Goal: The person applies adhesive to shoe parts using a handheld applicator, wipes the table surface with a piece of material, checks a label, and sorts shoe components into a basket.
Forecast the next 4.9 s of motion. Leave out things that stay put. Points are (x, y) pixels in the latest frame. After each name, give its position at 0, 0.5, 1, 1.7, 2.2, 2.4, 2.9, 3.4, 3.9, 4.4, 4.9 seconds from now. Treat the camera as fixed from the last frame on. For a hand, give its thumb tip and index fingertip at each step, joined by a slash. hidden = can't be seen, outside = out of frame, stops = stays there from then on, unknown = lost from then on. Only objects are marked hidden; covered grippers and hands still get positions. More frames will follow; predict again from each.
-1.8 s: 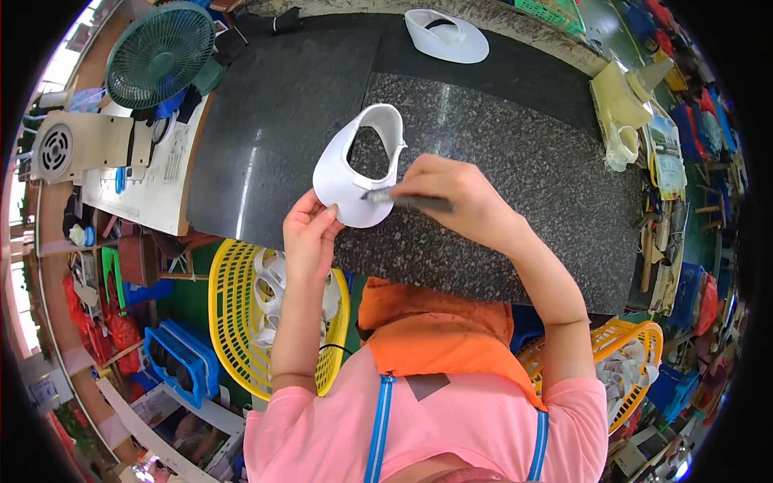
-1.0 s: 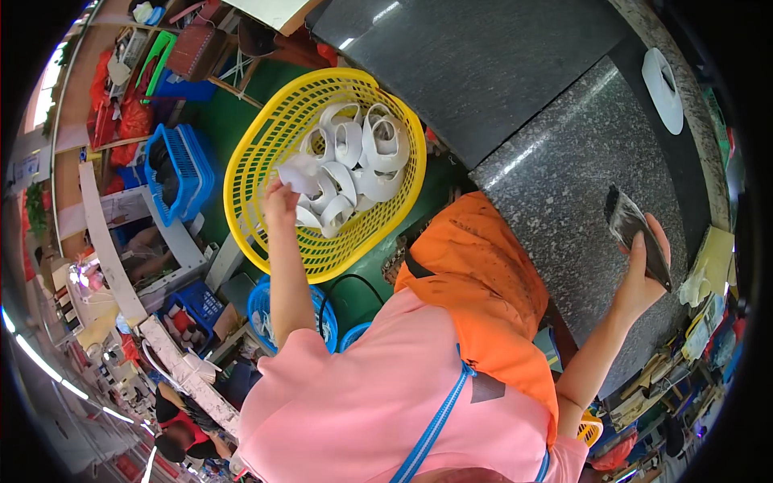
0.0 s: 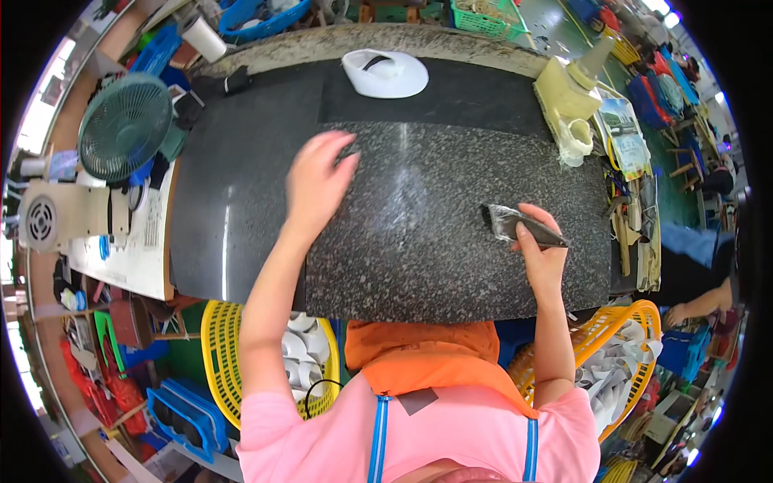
white shoe upper: (385, 75) (381, 71) (296, 172) (347, 162) (354, 187) (351, 194) (349, 188) (352, 185) (338, 174) (339, 164) (377, 153)
black glue brush: (522, 226) (593, 136) (581, 124) (585, 129) (424, 184) (351, 174) (378, 212) (391, 178) (366, 188) (377, 179) (397, 156)
left hand: (341, 156)/(336, 138) (375, 69)/(366, 45) (273, 171)/(281, 153) (318, 177)/(313, 159) (343, 238)/(343, 221) (346, 238)/(347, 223) (347, 239)/(345, 227) (339, 226)/(341, 217) (296, 199)/(298, 192) (310, 122)/(316, 119) (362, 102)/(370, 101)
right hand: (518, 225)/(520, 205) (590, 136)/(594, 133) (583, 119)/(616, 120) (591, 138)/(594, 130) (434, 181)/(425, 168) (355, 176)/(349, 167) (395, 207)/(377, 209) (411, 173)/(401, 166) (374, 193)/(367, 180) (377, 190)/(374, 184) (404, 162)/(397, 154)

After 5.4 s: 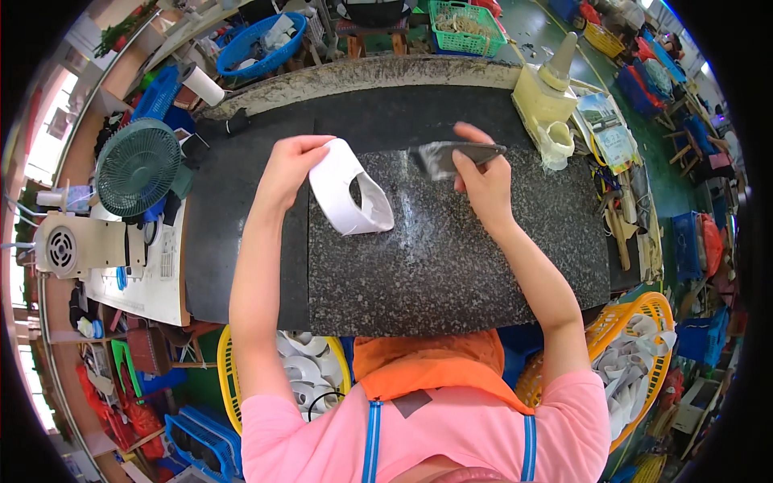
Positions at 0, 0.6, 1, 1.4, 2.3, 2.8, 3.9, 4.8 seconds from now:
white shoe upper: (348, 190) (345, 220) (329, 222) (338, 219) (324, 230) (252, 412) hidden hidden
black glue brush: (457, 157) (367, 185) (384, 214) (393, 219) (345, 237) (414, 210) (542, 202) (571, 129)
left hand: (327, 151)/(335, 141) (316, 233)/(317, 220) (302, 241)/(300, 230) (347, 262)/(346, 253) (326, 269)/(326, 258) (246, 416)/(238, 413) (290, 412)/(293, 412) (311, 177)/(298, 155)
right hand: (457, 156)/(455, 134) (373, 189)/(365, 173) (392, 215)/(386, 197) (402, 210)/(393, 191) (371, 223)/(353, 224) (424, 205)/(420, 196) (554, 199)/(560, 184) (531, 150)/(539, 137)

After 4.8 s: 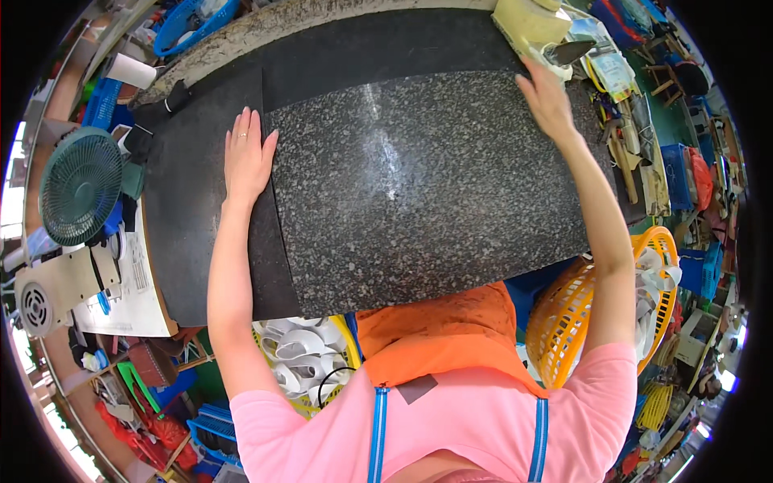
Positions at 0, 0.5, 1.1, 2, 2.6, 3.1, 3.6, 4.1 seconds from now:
small tan scrap of material: hidden hidden hidden (628, 160) (645, 163) (526, 152) (620, 121) (597, 109)
left hand: (268, 139)/(249, 117) (271, 137)/(254, 120) (253, 144)/(235, 124) (238, 137)/(226, 134) unknown
right hand: (521, 75)/(527, 60) (455, 88)/(465, 54) (432, 94)/(435, 54) (594, 169)/(595, 163) (643, 165)/(644, 160) (532, 141)/(531, 136) (621, 119)/(622, 124) (574, 56)/(575, 56)

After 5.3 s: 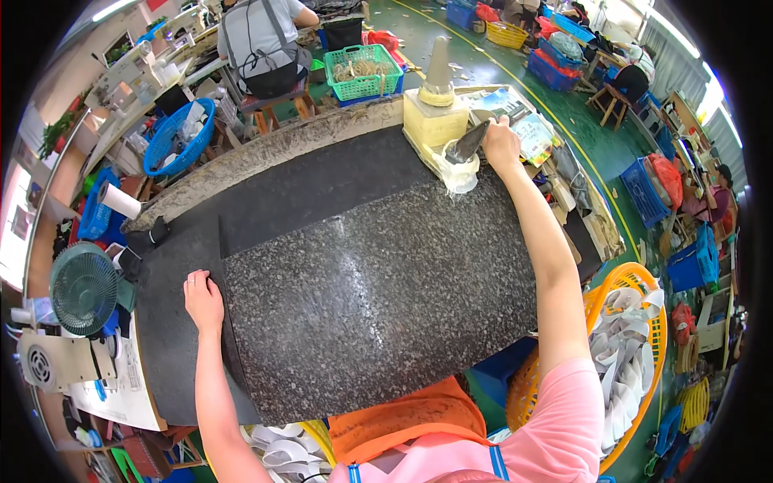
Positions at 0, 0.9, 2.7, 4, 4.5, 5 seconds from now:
grey-beige curved sheet of material: (487, 117) (511, 135) (296, 272) (381, 337) (370, 293) (402, 303)
right hand: (489, 129)/(490, 126) (516, 145)/(524, 137) (304, 259)/(307, 258) (382, 317)/(382, 311) (385, 284)/(388, 279) (426, 314)/(433, 314)

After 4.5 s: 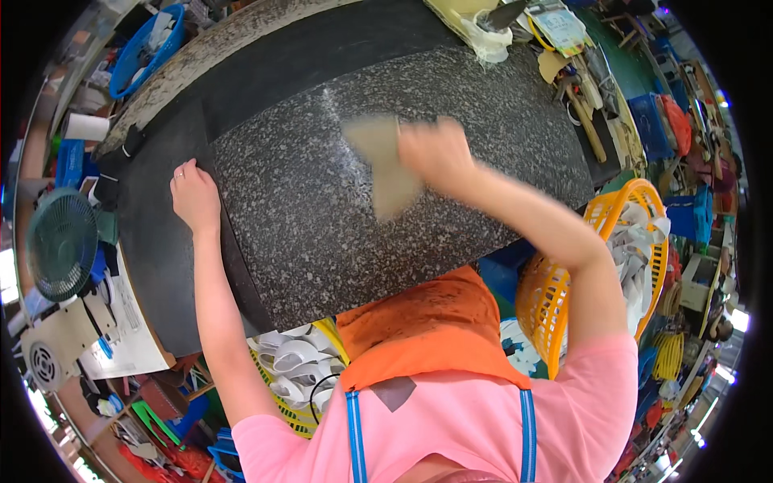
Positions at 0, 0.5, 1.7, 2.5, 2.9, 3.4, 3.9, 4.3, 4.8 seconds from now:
grey-beige curved sheet of material: (386, 163) (424, 173) (579, 94) (588, 104) stops
nested stack of white shoe uppers: hidden (629, 328) (629, 328) (629, 328) (629, 328) (629, 328) (610, 326) (606, 319) (612, 315)
left hand: (198, 167)/(194, 159) (193, 173)/(186, 162) (502, 219)/(516, 204) (586, 279)/(606, 229) (569, 227)/(571, 222) (609, 271)/(625, 265) (624, 321)/(629, 297) (617, 317)/(616, 289) (611, 318)/(619, 299)
right hand: (406, 151)/(410, 145) (454, 185)/(460, 187) (595, 102)/(607, 103) (573, 258)/(578, 226) (638, 292)/(639, 295) (601, 361)/(594, 372) (581, 363)/(578, 360) (570, 356)/(582, 347) (565, 353)/(586, 350)

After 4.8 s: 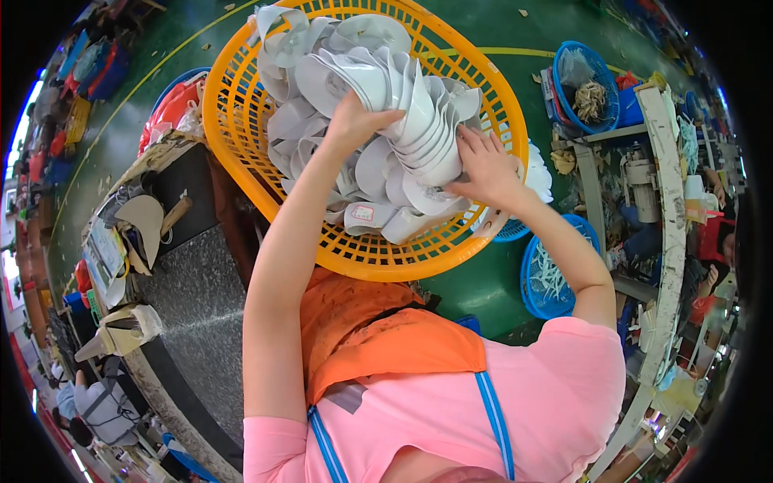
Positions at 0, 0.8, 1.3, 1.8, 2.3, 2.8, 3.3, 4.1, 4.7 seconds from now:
nested stack of white shoe uppers: (396, 111) (100, 210) (129, 207) (136, 206) (136, 198) (123, 219) stops
small red-bordered label: (364, 213) (364, 213) (364, 213) (364, 213) (364, 213) (364, 213) (366, 214) (369, 215) (370, 241)
left hand: (402, 113)/(381, 86) (79, 212)/(88, 225) (78, 238)/(85, 252) (93, 230)/(101, 243) (84, 234)/(104, 238) (232, 245)/(234, 235) (416, 168)/(378, 163) (360, 230)/(362, 208) (364, 240)/(364, 237)
right hand: (456, 180)/(461, 137) (161, 185)/(145, 160) (219, 155)/(206, 132) (373, 121)/(370, 115) (424, 120)/(422, 102) (477, 159)/(461, 138) (423, 124)/(409, 94) (403, 121)/(358, 103) (371, 205)/(371, 207)

